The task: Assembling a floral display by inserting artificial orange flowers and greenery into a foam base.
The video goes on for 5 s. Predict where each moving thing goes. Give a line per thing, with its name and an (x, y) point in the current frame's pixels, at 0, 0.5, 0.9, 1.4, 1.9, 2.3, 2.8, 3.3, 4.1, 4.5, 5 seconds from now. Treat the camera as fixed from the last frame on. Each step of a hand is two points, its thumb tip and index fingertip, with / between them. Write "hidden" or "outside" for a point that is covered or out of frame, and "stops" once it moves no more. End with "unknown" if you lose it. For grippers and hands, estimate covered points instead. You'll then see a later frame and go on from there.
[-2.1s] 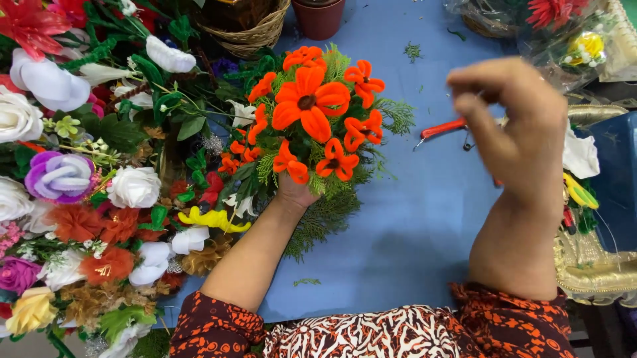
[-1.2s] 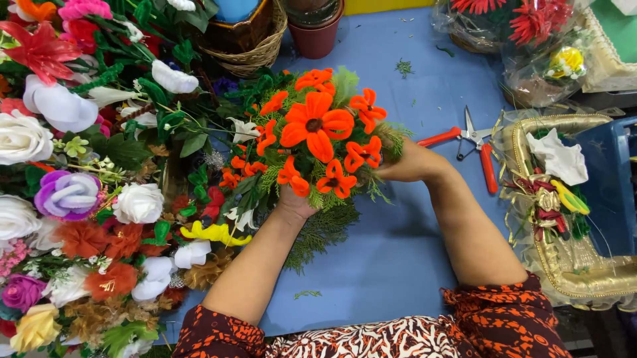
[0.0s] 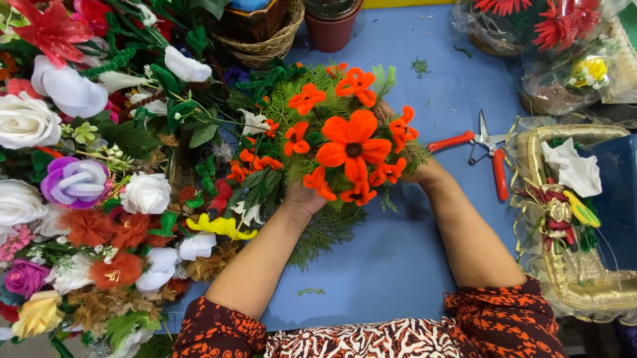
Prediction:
orange flower arrangement with greenery: (348, 141) (348, 140) (338, 137) (351, 133) (412, 79) (432, 51) (436, 32) (429, 23) (432, 18) stops
left hand: (307, 167)/(323, 157) (287, 185)/(305, 178) (303, 162)/(325, 157) (311, 141)/(337, 136) (314, 133)/(346, 130) (333, 140)/(353, 135) stops
right hand: (362, 149)/(362, 114) (361, 146)/(369, 114) (368, 147)/(371, 115) (370, 147)/(373, 117) (392, 126)/(397, 99) (409, 93)/(418, 64) (418, 71)/(430, 41) (410, 67)/(423, 39) (471, 66)/(473, 54) (450, 55)/(455, 45) (453, 65)/(467, 50)

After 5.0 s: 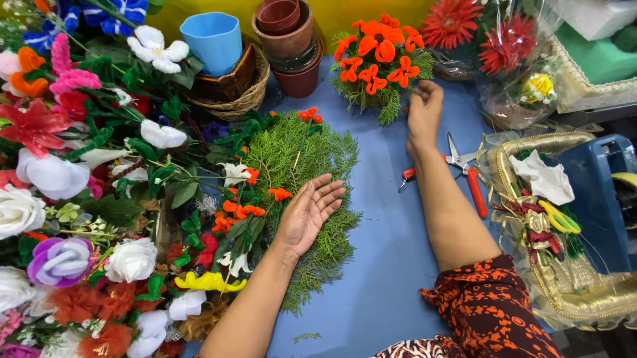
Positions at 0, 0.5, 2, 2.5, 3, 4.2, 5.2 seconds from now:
right hand: (413, 96)/(422, 82) (367, 131)/(356, 127) (387, 109)/(406, 85) (381, 127)/(381, 112) (381, 133)/(380, 116) (420, 128)/(421, 97) (476, 101)/(492, 84)

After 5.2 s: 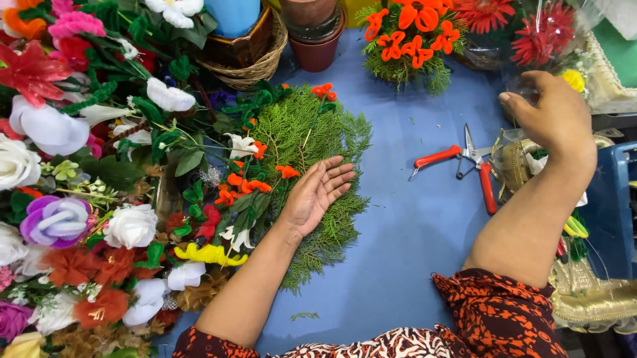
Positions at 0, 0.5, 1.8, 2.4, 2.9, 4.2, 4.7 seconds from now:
left hand: (323, 165)/(341, 158) (311, 162)/(341, 156) (314, 165)/(329, 158) (316, 168)/(323, 153) (305, 161)/(341, 162) (339, 183)/(342, 161) (338, 188)/(342, 161)
right hand: (502, 94)/(520, 77) (329, 153)/(325, 108) (303, 208)/(290, 153) (322, 154)/(315, 127) (336, 130)/(331, 122) (372, 95)/(367, 91) (354, 110)/(351, 109)

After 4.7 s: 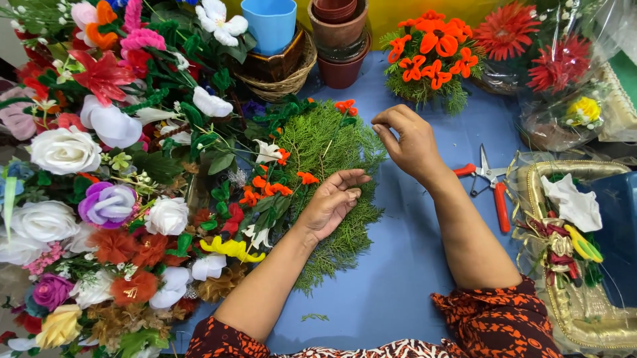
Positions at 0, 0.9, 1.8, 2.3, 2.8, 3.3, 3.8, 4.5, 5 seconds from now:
terracotta pot with nested small red pots: (337, 20) (337, 20) (323, 17) (322, 11) (317, 14) (314, 18) (295, 15) stops
left hand: (355, 196)/(360, 170) (355, 190)/(362, 173) (344, 179)/(358, 168) stops
right hand: (375, 123)/(373, 122) (359, 95)/(357, 88) (344, 40)/(355, 19) (348, 31)/(358, 19) (345, 35)/(356, 23) (348, 38)/(354, 14) (289, 34)/outside unknown

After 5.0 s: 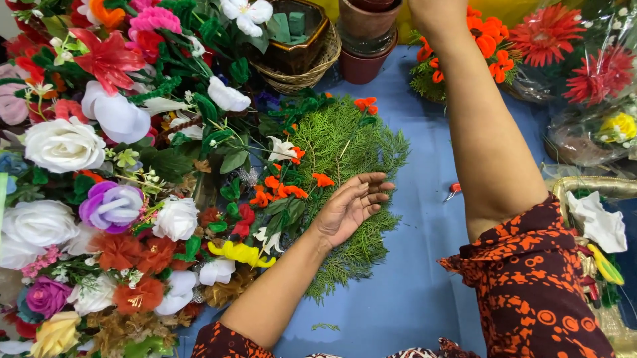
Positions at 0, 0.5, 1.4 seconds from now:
brown glazed pot with green foam: (294, 36) (294, 36) (288, 19)

